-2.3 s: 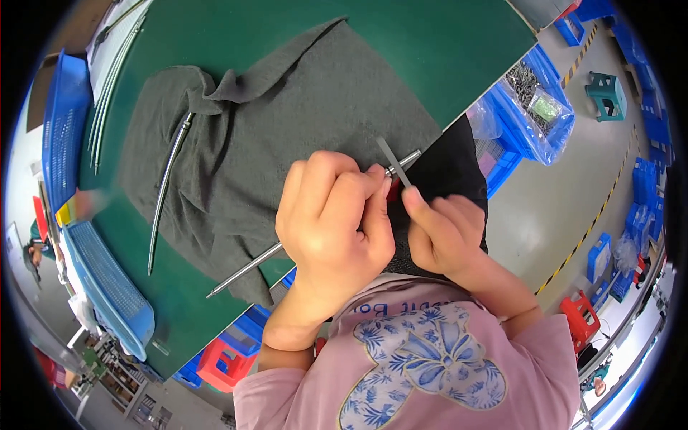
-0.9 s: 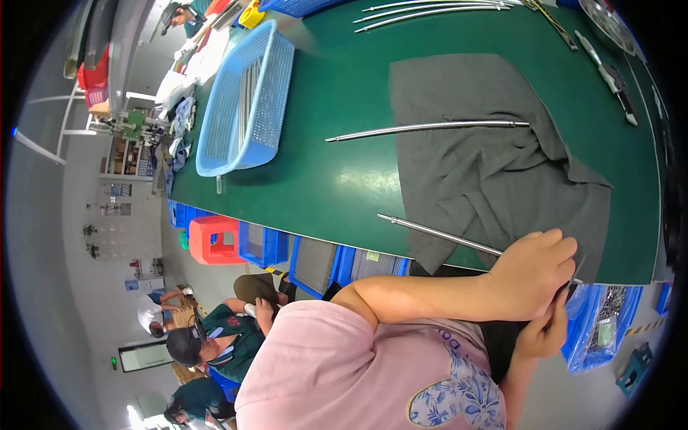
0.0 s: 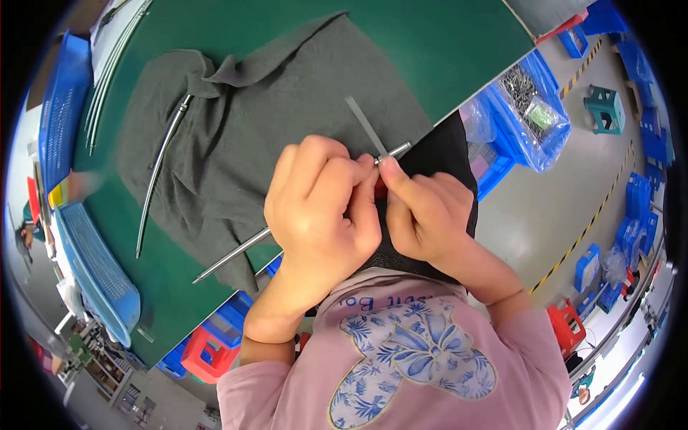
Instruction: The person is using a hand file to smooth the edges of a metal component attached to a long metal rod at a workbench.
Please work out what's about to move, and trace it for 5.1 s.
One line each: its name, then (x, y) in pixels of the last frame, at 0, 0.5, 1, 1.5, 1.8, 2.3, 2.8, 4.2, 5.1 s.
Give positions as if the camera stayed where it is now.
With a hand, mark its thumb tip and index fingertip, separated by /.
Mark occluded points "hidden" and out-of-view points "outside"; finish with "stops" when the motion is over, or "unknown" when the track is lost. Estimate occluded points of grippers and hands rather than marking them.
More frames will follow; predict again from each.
flat metal hand file: (370, 131) (379, 160) (392, 192) (408, 187) (401, 185) (386, 171) (408, 107) (446, 113) (379, 150)
long metal rod with collar: (261, 235) (258, 237) (260, 233) (255, 237) (254, 236) (255, 235) (257, 234) (258, 221) (248, 224)
left hand: (364, 166)/(360, 179) (360, 169)/(357, 178) (360, 171)/(358, 171) (356, 172)/(355, 167) (356, 172)/(355, 167) (360, 170)/(356, 167) (358, 169)/(359, 165) (359, 163)/(355, 160) (358, 161)/(351, 157)
right hand: (402, 191)/(378, 160) (403, 210)/(387, 177) (421, 236)/(405, 211) (433, 238)/(424, 209) (428, 237)/(417, 206) (416, 233)/(403, 197) (386, 159)/(408, 137) (435, 144)/(436, 134) (406, 211)/(397, 171)

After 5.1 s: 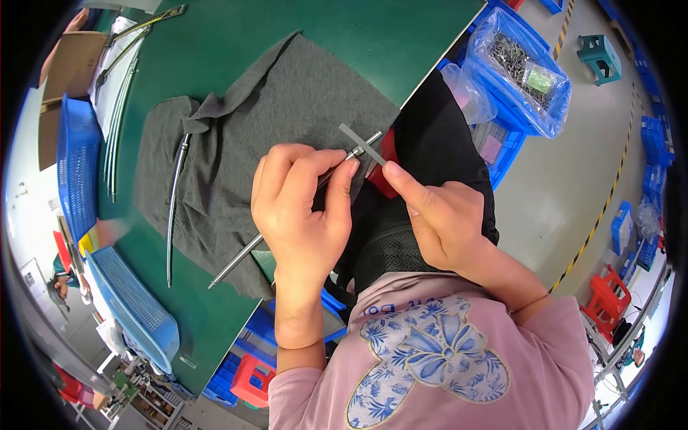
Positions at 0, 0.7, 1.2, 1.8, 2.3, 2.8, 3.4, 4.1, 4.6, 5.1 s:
flat metal hand file: (368, 148) (387, 167) (386, 143) (383, 114) (399, 163) (388, 162) (364, 143) (360, 139) (347, 122) (351, 132)
long metal rod with collar: (257, 240) (267, 241) (299, 224) (292, 227) (276, 240) (272, 243) (267, 244) stops
left hand: (349, 164)/(339, 161) (356, 165)/(351, 162) (388, 155)/(382, 154) (374, 153)/(370, 152) (364, 161)/(358, 163) (356, 163)/(351, 165) (352, 165)/(344, 164) (350, 169)/(346, 166) stops
right hand: (410, 203)/(385, 164) (431, 223)/(397, 180) (448, 183)/(417, 141) (448, 194)/(404, 148) (445, 230)/(403, 179) (421, 208)/(390, 172) (408, 210)/(378, 169) (413, 205)/(376, 161) (396, 197)/(368, 157) (396, 195)/(364, 162)

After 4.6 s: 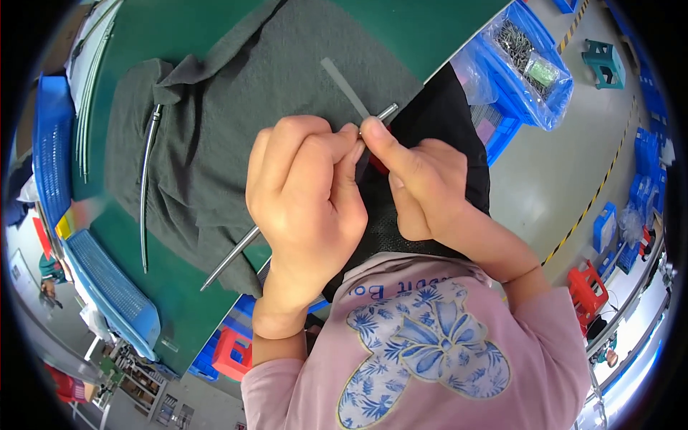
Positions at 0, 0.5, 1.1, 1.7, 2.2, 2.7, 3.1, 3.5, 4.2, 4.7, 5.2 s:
flat metal hand file: (349, 94) (352, 105) (321, 76) (341, 94) (414, 162) (427, 103) (443, 71) (398, 94) (440, 91) (463, 91) (396, 59)
long metal rod with collar: (254, 233) (255, 235) (255, 232) (252, 233) (251, 238) (246, 238) (250, 236) (254, 233) (89, 216) (98, 122) (98, 122)
long metal rod with collar: (144, 185) (144, 185) (144, 185) (144, 185) (144, 185) (144, 185) (144, 185) (144, 185) (144, 185) (144, 185) (159, 191)
left hand: (350, 146)/(348, 143) (351, 148)/(347, 148) (352, 149)/(348, 147) (350, 151)/(348, 149) (345, 149)/(341, 149) (338, 143)/(334, 141) (342, 146)/(339, 144) (351, 137)/(351, 136) (97, 89)/(89, 94) (145, 95)/(140, 94) (175, 137)/(170, 130)
right hand: (395, 180)/(374, 135) (394, 176)/(366, 140) (406, 173)/(369, 127) (396, 175)/(369, 134) (429, 211)/(422, 172) (443, 159)/(443, 108) (393, 126)/(400, 134) (385, 92)/(409, 100) (479, 92)/(483, 78) (441, 99)/(437, 72) (399, 99)/(383, 73)

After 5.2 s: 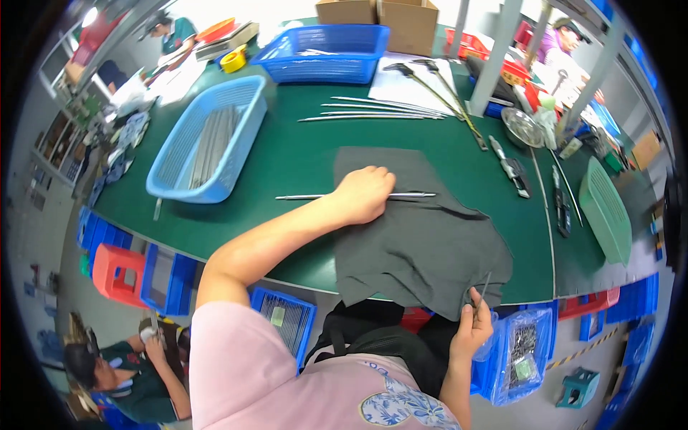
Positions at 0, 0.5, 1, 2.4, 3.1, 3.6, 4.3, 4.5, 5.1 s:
flat metal hand file: (484, 290) (494, 303) (493, 298) (472, 298) (470, 305) (465, 315) (475, 288) (464, 315) (469, 301)
long metal rod with collar: (356, 196) (385, 178) (465, 286) (452, 275) (453, 277) (454, 277) (457, 279) stops
left hand: (380, 191)/(384, 186) (375, 185)/(381, 179) (433, 281)/(447, 279) (463, 301)/(470, 300) stops
right hand: (466, 307)/(472, 291) (491, 314)/(494, 295) (481, 319)/(483, 315) (450, 347)/(469, 318) (450, 357)/(469, 323) (450, 358)/(469, 324) (453, 352)/(474, 316) (449, 359)/(469, 324) (451, 353)/(471, 318)

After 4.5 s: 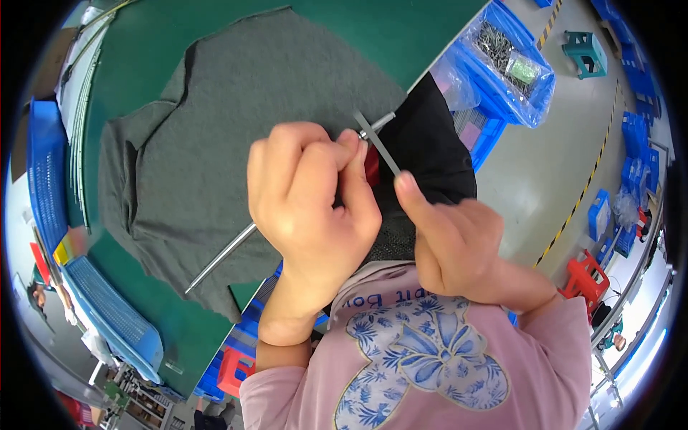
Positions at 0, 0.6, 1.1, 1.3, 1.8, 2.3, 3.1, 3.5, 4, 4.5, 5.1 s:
flat metal hand file: (380, 146) (362, 122) (376, 146) (346, 111) (339, 106) (441, 88) (467, 95) (425, 74) (396, 73) (359, 131) (364, 140)
left hand: (350, 143)/(351, 150) (349, 143)/(349, 148) (349, 145)/(349, 154) (347, 148)/(348, 154) (348, 145)/(348, 151) (341, 146)/(336, 151) (343, 152)/(343, 149) (345, 151)/(338, 142) (343, 152)/(340, 142) (343, 148)/(344, 135) (347, 152)/(347, 149)
right hand: (428, 211)/(397, 162) (423, 202)/(389, 151) (425, 214)/(396, 162) (414, 201)/(383, 148) (409, 200)/(384, 150) (428, 133)/(420, 96) (408, 109)/(422, 111) (383, 118)/(383, 103) (372, 119)/(380, 112) (389, 171)/(389, 158) (380, 175)/(381, 169)

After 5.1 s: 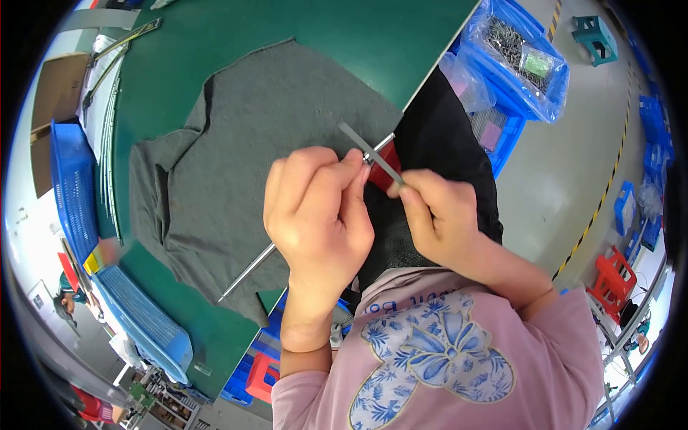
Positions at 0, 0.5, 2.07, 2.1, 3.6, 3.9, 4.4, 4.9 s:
flat metal hand file: (374, 155) (347, 137) (351, 136) (354, 139) (374, 155) (363, 148) (373, 161) (372, 161)
long metal rod with collar: (269, 249) (270, 255) (273, 258) (273, 258) (277, 261) stops
right hand: (391, 187)/(392, 182) (388, 187)/(393, 182) (410, 183)/(399, 171) (415, 189)/(405, 178) (415, 197)/(411, 181) (410, 194)/(404, 179) (399, 187)/(392, 173) (402, 195)/(399, 183)

